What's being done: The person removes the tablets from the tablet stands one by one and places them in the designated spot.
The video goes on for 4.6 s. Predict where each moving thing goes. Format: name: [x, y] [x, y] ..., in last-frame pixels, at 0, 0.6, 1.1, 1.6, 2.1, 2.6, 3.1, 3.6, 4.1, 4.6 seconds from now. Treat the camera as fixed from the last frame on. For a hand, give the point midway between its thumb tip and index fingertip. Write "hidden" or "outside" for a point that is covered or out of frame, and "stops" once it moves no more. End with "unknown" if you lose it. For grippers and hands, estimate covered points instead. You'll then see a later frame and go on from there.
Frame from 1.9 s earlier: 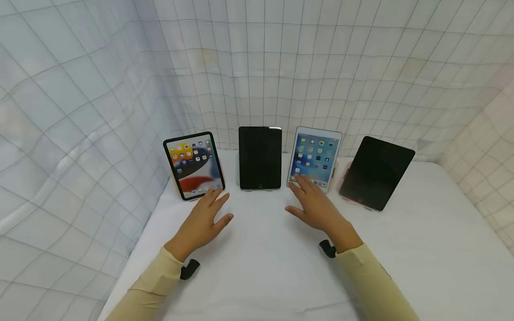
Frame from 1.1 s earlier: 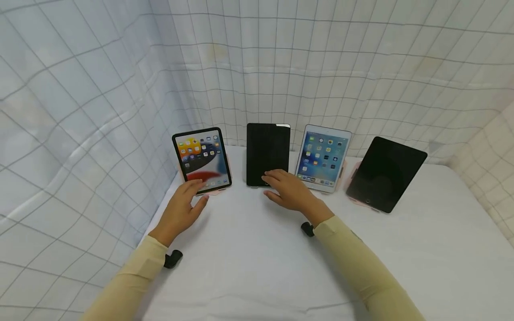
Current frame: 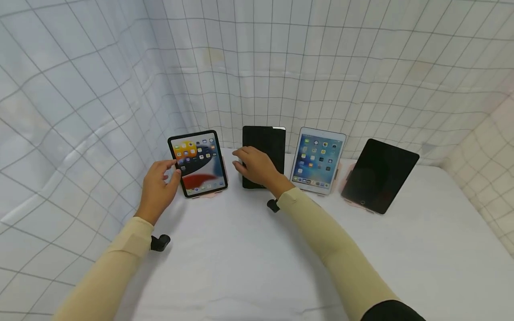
black tablet with colorful home screen: [198, 163] [198, 163] [198, 163] [198, 165] [198, 166] [196, 166] [196, 173] [200, 181] [203, 193] [200, 208]
left hand: [169, 165] [163, 155] [163, 153] [163, 151] [164, 156] [162, 151] [161, 155] [164, 161] [167, 173] [167, 185]
right hand: [225, 159] [216, 150] [212, 147] [211, 146] [211, 147] [213, 151] [213, 156] [218, 163] [221, 172] [218, 186]

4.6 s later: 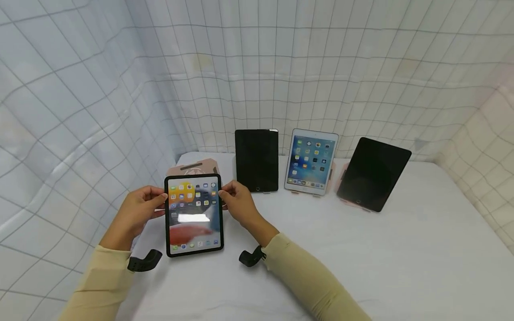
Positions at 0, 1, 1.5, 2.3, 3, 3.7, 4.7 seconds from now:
black tablet with colorful home screen: [194, 215] [189, 230] [188, 234] [187, 237] [186, 239] [190, 241] [190, 241]
left hand: [160, 193] [159, 209] [160, 213] [161, 217] [161, 220] [178, 195] [226, 154]
right hand: [212, 191] [207, 209] [208, 212] [208, 218] [209, 220] [220, 199] [270, 150]

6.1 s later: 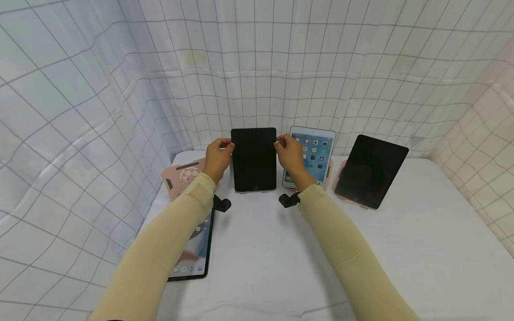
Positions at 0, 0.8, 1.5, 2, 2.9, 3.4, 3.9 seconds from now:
black tablet with dark screen: [255, 160] [255, 161] [253, 164] [252, 177] [250, 200] [249, 207] [247, 212]
left hand: [225, 142] [224, 144] [221, 147] [218, 157] [215, 179] [213, 184] [213, 188]
right hand: [268, 141] [269, 144] [269, 146] [269, 157] [268, 179] [267, 184] [266, 189]

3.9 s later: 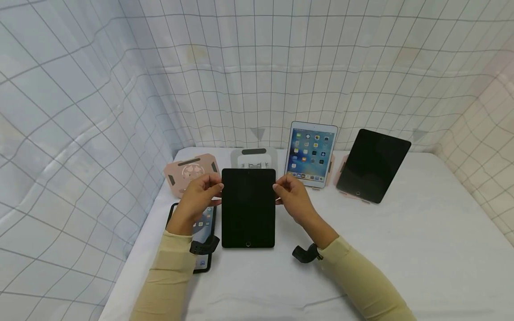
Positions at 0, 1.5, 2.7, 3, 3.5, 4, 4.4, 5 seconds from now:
black tablet with dark screen: [248, 208] [238, 222] [238, 227] [238, 229] stops
left hand: [214, 184] [205, 197] [206, 204] [207, 206] stops
right hand: [267, 185] [255, 197] [253, 203] [252, 205] stops

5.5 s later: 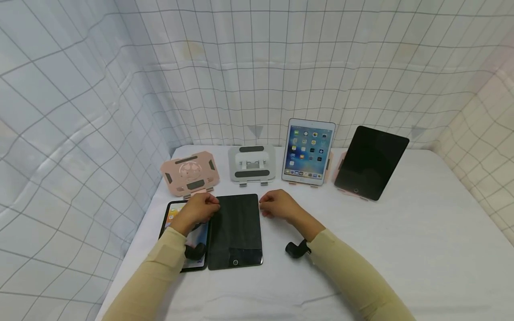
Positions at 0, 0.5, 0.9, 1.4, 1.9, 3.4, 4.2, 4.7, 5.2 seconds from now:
left hand: [210, 206] [225, 196] [241, 188] [257, 178] [272, 167] [279, 135] stops
right hand: [252, 205] [267, 196] [290, 186] [313, 174] [326, 163] [326, 139] stops

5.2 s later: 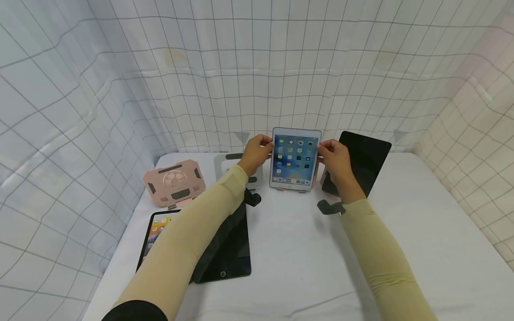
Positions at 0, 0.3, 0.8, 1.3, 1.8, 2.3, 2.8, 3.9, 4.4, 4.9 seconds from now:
white tablet with blue home screen: [295, 160] [293, 160] [290, 169] [288, 178] [287, 185] [285, 193] [282, 200] [276, 213] [274, 219] [274, 224]
left hand: [265, 143] [263, 143] [260, 150] [258, 159] [258, 165] [254, 172] [250, 177] [242, 191] [240, 197] [241, 202]
right hand: [311, 147] [310, 146] [308, 154] [306, 162] [306, 168] [303, 173] [298, 177] [290, 188] [287, 192] [287, 197]

